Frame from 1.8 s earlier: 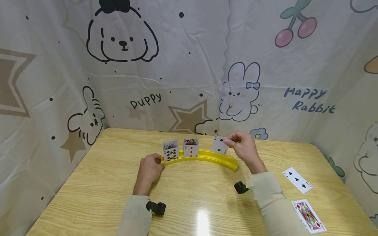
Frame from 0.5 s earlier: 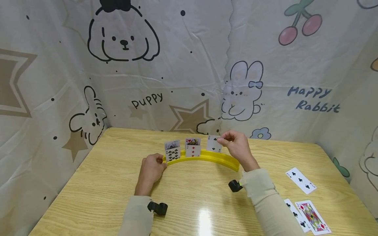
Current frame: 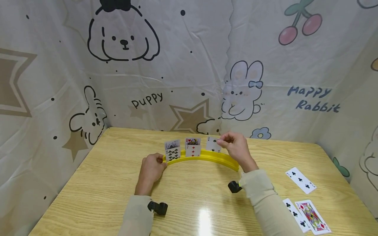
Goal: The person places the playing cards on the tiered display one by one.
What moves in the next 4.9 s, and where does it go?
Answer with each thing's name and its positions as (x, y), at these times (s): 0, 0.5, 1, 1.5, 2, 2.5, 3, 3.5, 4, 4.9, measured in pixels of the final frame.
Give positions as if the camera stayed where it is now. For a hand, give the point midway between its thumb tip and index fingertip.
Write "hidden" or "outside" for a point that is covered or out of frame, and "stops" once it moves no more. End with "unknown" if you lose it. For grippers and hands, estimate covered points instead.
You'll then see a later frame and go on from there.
right hand: (217, 140) (218, 142) (219, 141) (223, 143) (231, 152) (239, 160) (252, 168) (265, 178) (274, 187) (284, 198)

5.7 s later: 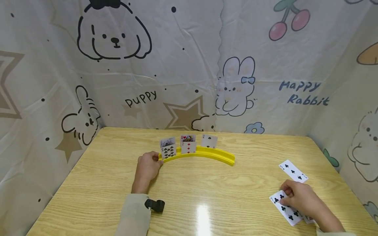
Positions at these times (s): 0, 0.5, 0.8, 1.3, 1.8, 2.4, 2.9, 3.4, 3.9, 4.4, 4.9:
seven of clubs playing card: (286, 208) (285, 207) (283, 203) (274, 191) (267, 179) (259, 170) (253, 166) (249, 163) (244, 161) (239, 159) (233, 156)
right hand: (276, 193) (278, 191) (279, 188) (275, 179) (270, 171) (262, 163) (258, 160) (254, 158) (250, 156) (244, 154) (238, 152)

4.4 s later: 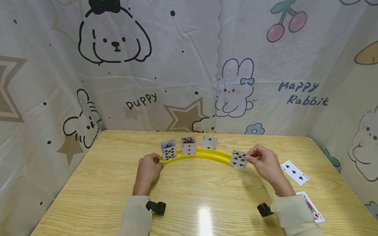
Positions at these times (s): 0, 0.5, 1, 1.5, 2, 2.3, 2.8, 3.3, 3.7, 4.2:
seven of clubs playing card: (239, 159) (233, 156) (225, 155) (220, 152) (216, 152) (214, 151) (211, 150) stops
right hand: (245, 155) (238, 153) (231, 150) (225, 149) (222, 149) (220, 148) (217, 147) (214, 146) stops

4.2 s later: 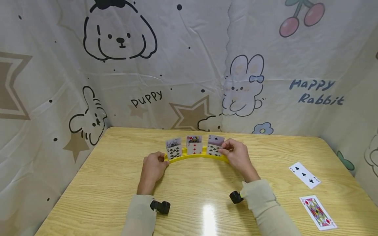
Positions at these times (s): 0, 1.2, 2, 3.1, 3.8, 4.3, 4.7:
right hand: (219, 149) (231, 146) (245, 150) (264, 155) (276, 157) (285, 159) (291, 162)

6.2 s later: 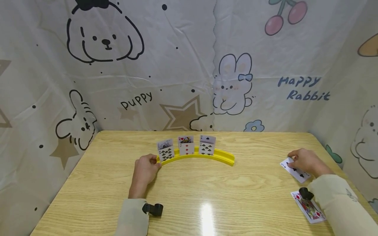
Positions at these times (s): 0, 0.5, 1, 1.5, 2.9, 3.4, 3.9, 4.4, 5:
three of clubs playing card: (295, 170) (295, 170) (296, 172) (297, 171) (278, 165) (267, 160) (260, 156) (251, 151) (241, 148)
right hand: (286, 159) (286, 160) (289, 160) (289, 158) (277, 154) (269, 151) (262, 148) (255, 144) (246, 143)

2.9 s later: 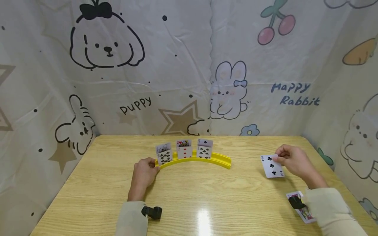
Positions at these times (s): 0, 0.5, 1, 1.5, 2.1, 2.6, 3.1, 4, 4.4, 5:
three of clubs playing card: (272, 166) (262, 161) (256, 157) (247, 153) (237, 150) (231, 148) (226, 148) (224, 148) stops
right hand: (272, 156) (264, 153) (258, 150) (251, 147) (242, 145) (236, 144) (232, 144) (229, 143) (229, 144) (228, 147)

